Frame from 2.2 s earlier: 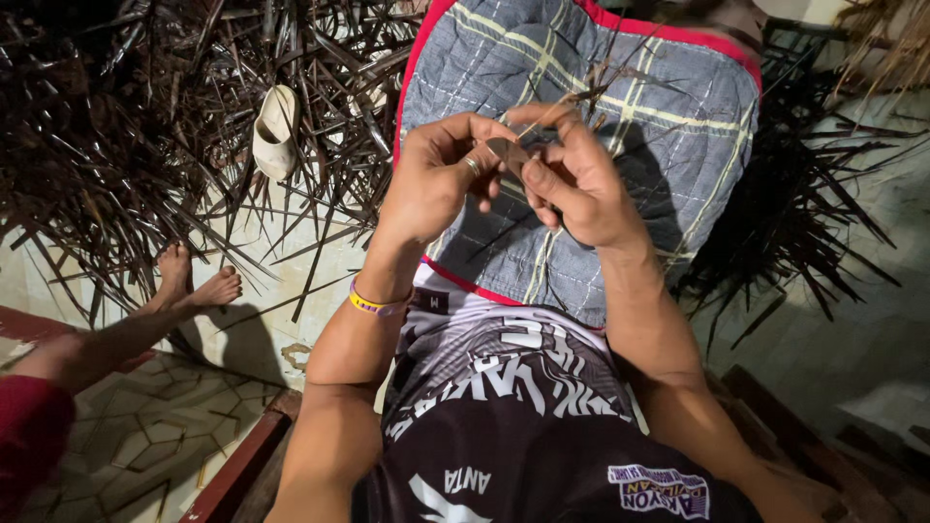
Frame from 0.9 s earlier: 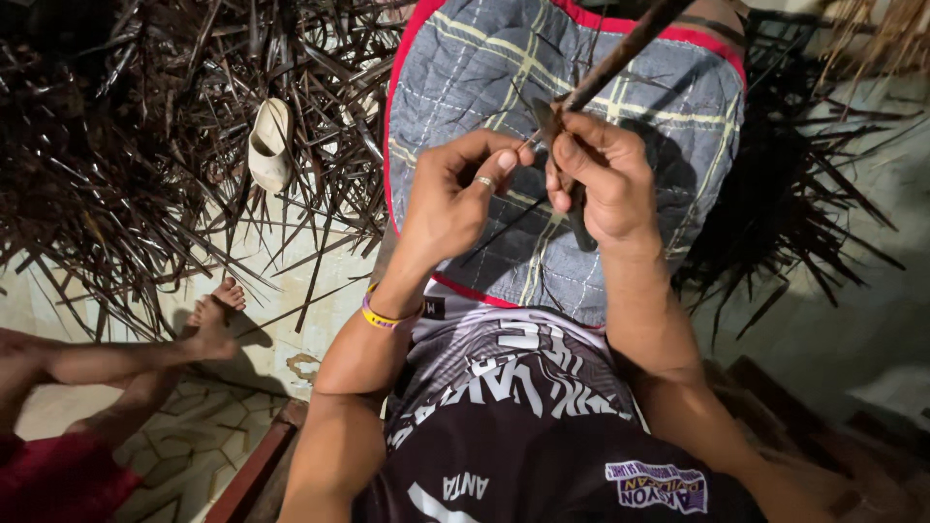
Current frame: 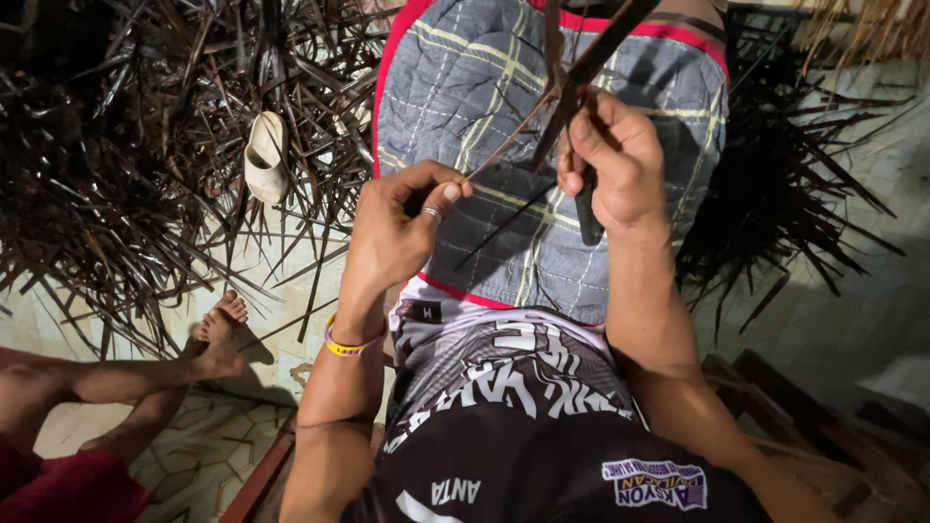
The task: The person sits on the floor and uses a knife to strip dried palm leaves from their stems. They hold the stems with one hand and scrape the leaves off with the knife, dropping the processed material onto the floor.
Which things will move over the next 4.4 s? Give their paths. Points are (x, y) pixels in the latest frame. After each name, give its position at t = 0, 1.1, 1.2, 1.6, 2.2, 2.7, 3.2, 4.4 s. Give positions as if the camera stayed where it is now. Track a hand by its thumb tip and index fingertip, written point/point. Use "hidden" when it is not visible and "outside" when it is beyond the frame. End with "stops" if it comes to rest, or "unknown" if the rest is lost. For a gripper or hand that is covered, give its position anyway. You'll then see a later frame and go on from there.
black-handled knife: (577, 167) (595, 106) (576, 132) (533, 182) (586, 163) (612, 147) (581, 150) (622, 160)
dried palm leaf with thin midrib: (589, 67) (487, 60) (498, 46) (597, 71) (599, 75) (561, 94) (508, 99) (532, 101)
left hand: (455, 189)/(469, 196) (392, 162)/(403, 174) (412, 150)/(425, 163) (489, 154)/(493, 177) (494, 181)/(504, 193) (426, 204)/(437, 215) (389, 142)/(405, 146) (368, 155)/(379, 166)
right hand: (571, 123)/(563, 116) (589, 92)/(647, 33) (568, 117)/(590, 92) (520, 173)/(500, 135) (585, 123)/(582, 89) (613, 87)/(601, 63) (554, 104)/(570, 50) (628, 83)/(620, 33)

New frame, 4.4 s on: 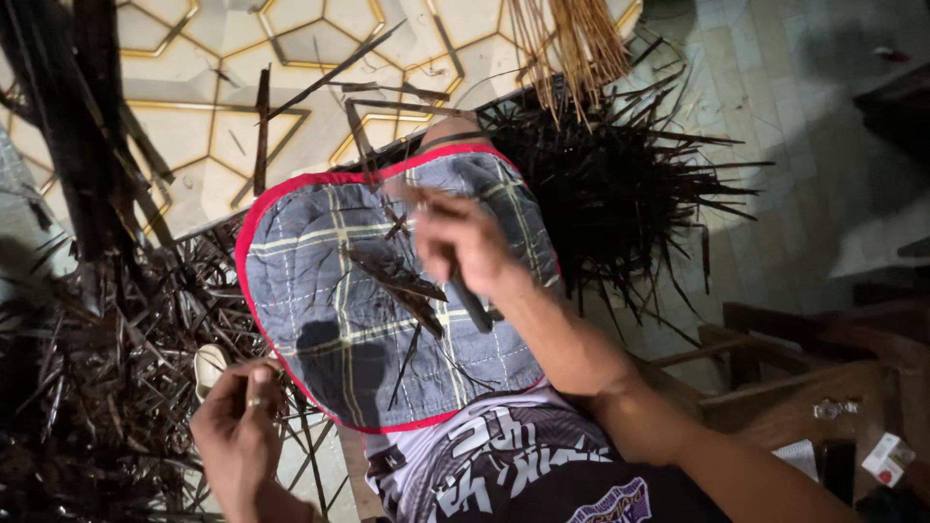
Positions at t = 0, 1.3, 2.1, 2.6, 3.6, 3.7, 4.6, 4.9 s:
black-handled knife: (450, 266) (444, 265) (467, 257) (475, 258) (510, 236) (496, 250) (468, 248) (473, 245)
dried palm leaf with thin midrib: (363, 261) (378, 258) (401, 237) (464, 182) (535, 75) hidden hidden hidden
left hand: (260, 370)/(276, 372) (335, 376)/(348, 383) (221, 353)/(218, 343) (441, 166)/(444, 167) (518, 73)/(504, 59) (470, 77)/(461, 87) (186, 204)/(196, 204) (193, 187)/(198, 179)
right hand: (415, 219)/(392, 190) (416, 232)/(389, 205) (424, 217)/(423, 217) (469, 179)/(468, 183) (517, 183)/(491, 214) (498, 194)/(477, 223) (471, 186)/(436, 225) (474, 183)/(441, 222)

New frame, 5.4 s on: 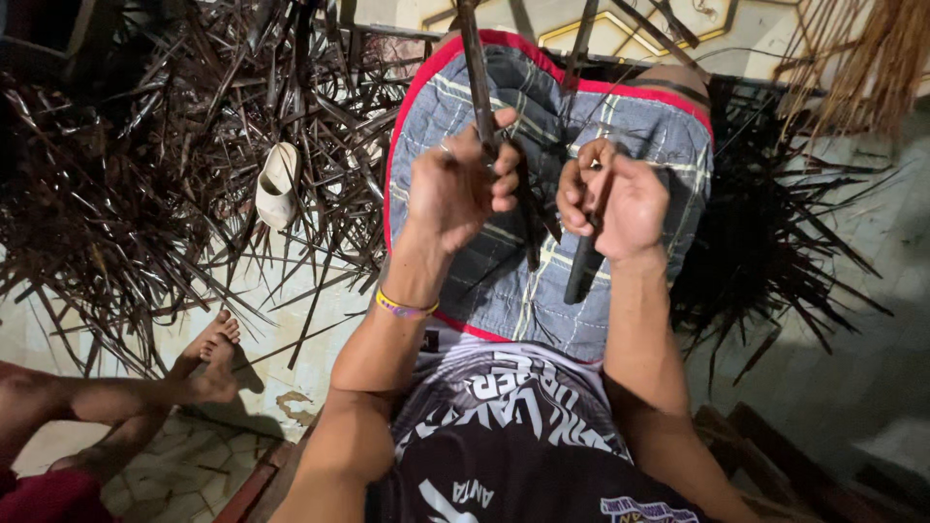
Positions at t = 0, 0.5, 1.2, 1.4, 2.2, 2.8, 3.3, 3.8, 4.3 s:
black-handled knife: (594, 225) (592, 221) (567, 240) (567, 242) (548, 231) (530, 220) (538, 216) stops
long dark brown palm leaf: (472, 58) (512, 63) (580, 81) (635, 112) (591, 119) (571, 107) (575, 93) (570, 97) (591, 110)
left hand: (481, 147)/(510, 113) (514, 180)/(533, 163) (511, 193)/(518, 200) (533, 204)/(532, 204) (509, 200)/(518, 217) (488, 194)/(499, 183) (496, 187)/(507, 174) (481, 185)/(491, 167) (481, 189)/(495, 175)
right hand: (619, 154)/(583, 160) (588, 178)/(578, 163) (544, 208)/(538, 173) (546, 215)/(526, 164) (533, 212)/(512, 193) (520, 209)/(516, 166) (530, 210)/(528, 173) (528, 209)/(525, 167) (525, 205)/(523, 161)

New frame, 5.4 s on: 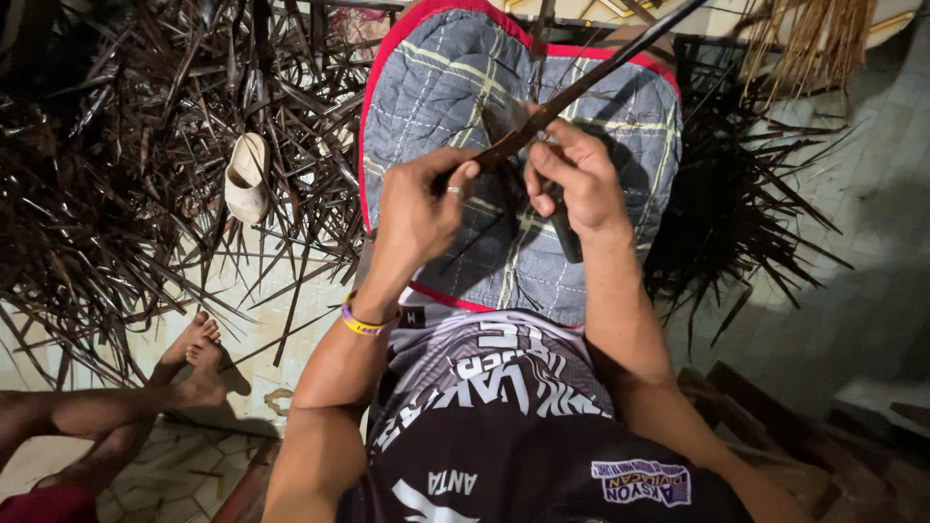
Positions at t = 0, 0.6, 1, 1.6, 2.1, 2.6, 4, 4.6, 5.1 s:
black-handled knife: (549, 182) (546, 174) (539, 174) (540, 179) (561, 180) (571, 171) (608, 148) (548, 166) (558, 166)
long dark brown palm leaf: (603, 70) (597, 76) (565, 84) (564, 89) (529, 124) (532, 120) (486, 127) (484, 127) (327, 66)
left hand: (474, 163)/(486, 155) (462, 161)/(451, 110) (506, 133)/(505, 125) (493, 101)/(472, 82) (491, 147)/(487, 161) (447, 164)/(456, 142) (311, 190)/(320, 197) (471, 148)/(469, 140) (290, 102)/(294, 89)
right hand: (534, 144)/(521, 117) (530, 157)/(529, 99) (520, 139)/(513, 130) (522, 138)/(519, 99) (545, 134)/(555, 143) (557, 129)/(551, 113) (642, 101)/(639, 92) (518, 147)/(517, 129) (533, 133)/(528, 123)

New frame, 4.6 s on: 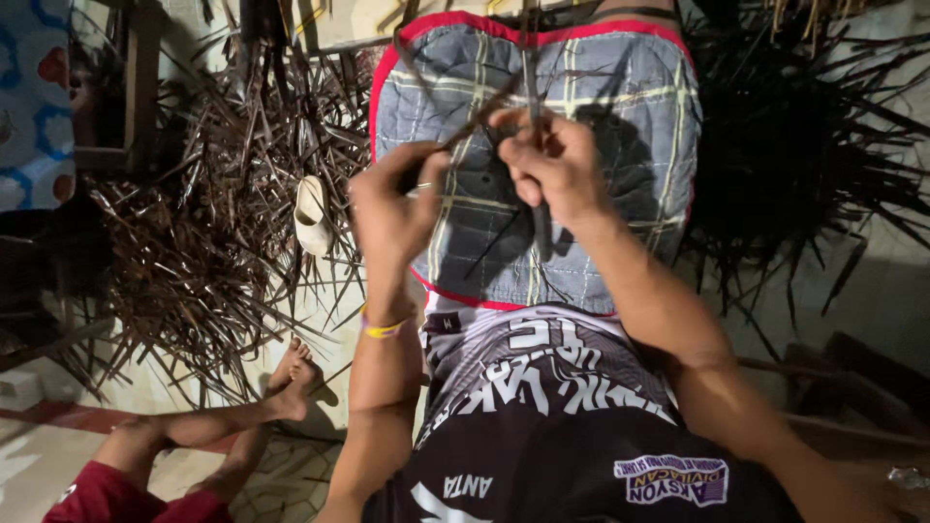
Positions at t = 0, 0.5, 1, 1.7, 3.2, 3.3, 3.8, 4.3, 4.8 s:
black-handled knife: (536, 157) (548, 154) (580, 148) (604, 141) (619, 156) (627, 162) (632, 157) (616, 153) (604, 173)
long dark brown palm leaf: (462, 134) (314, 113) (522, 109) (457, 115) (481, 179) (483, 174) (495, 153) (491, 158) outside
left hand: (450, 157)/(448, 149) (289, 151)/(289, 139) (424, 176)/(426, 134) (375, 158)/(370, 161) (371, 225)/(322, 181) (385, 201)/(380, 191) (386, 187)/(389, 199) (383, 196)/(382, 198) (462, 173)/(479, 184)
right hand: (500, 145)/(499, 127) (513, 128)/(511, 118) (561, 92)/(562, 92) (608, 88)/(588, 86) (621, 105)/(610, 105) (634, 108)/(623, 107) (637, 103)/(625, 99) (624, 94)/(587, 68) (623, 85)/(566, 97)

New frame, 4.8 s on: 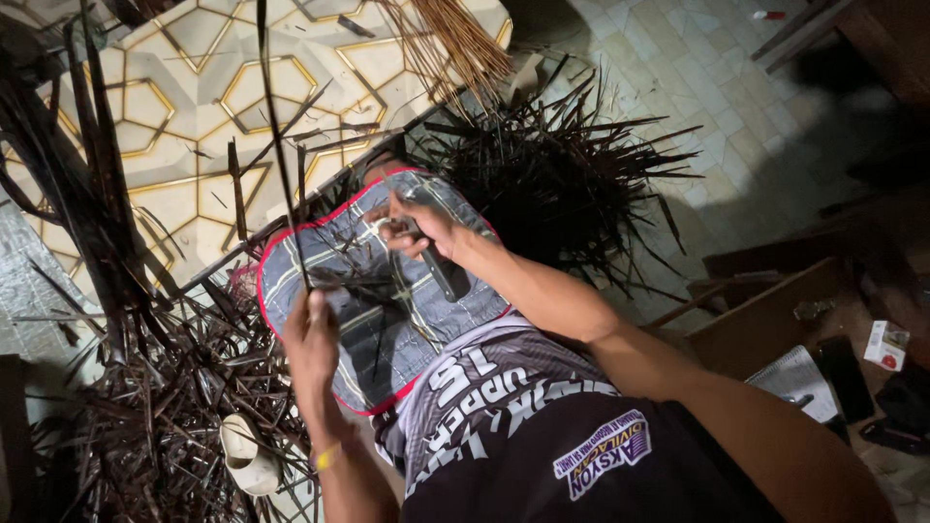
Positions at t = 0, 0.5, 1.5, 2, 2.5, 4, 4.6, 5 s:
black-handled knife: (423, 243) (412, 256) (366, 275) (378, 277) (384, 267) (383, 263) (388, 276) (383, 267)
long dark brown palm leaf: (280, 160) (316, 205) (329, 214) (326, 207) (309, 206) (336, 187) (345, 178) (330, 176)
left hand: (319, 295)/(338, 297) (333, 264)/(347, 252) (348, 273)/(353, 273) (342, 284)/(351, 293) (348, 282)/(357, 291) (334, 300)/(344, 314) (331, 283)/(337, 275) (327, 294)/(341, 303)
right hand: (391, 188)/(367, 215) (377, 229)/(372, 239) (354, 278)/(328, 270) (368, 281)/(337, 276) (364, 266)/(324, 249) (358, 251)/(329, 240) (364, 262)/(355, 263) (358, 258)/(328, 253)

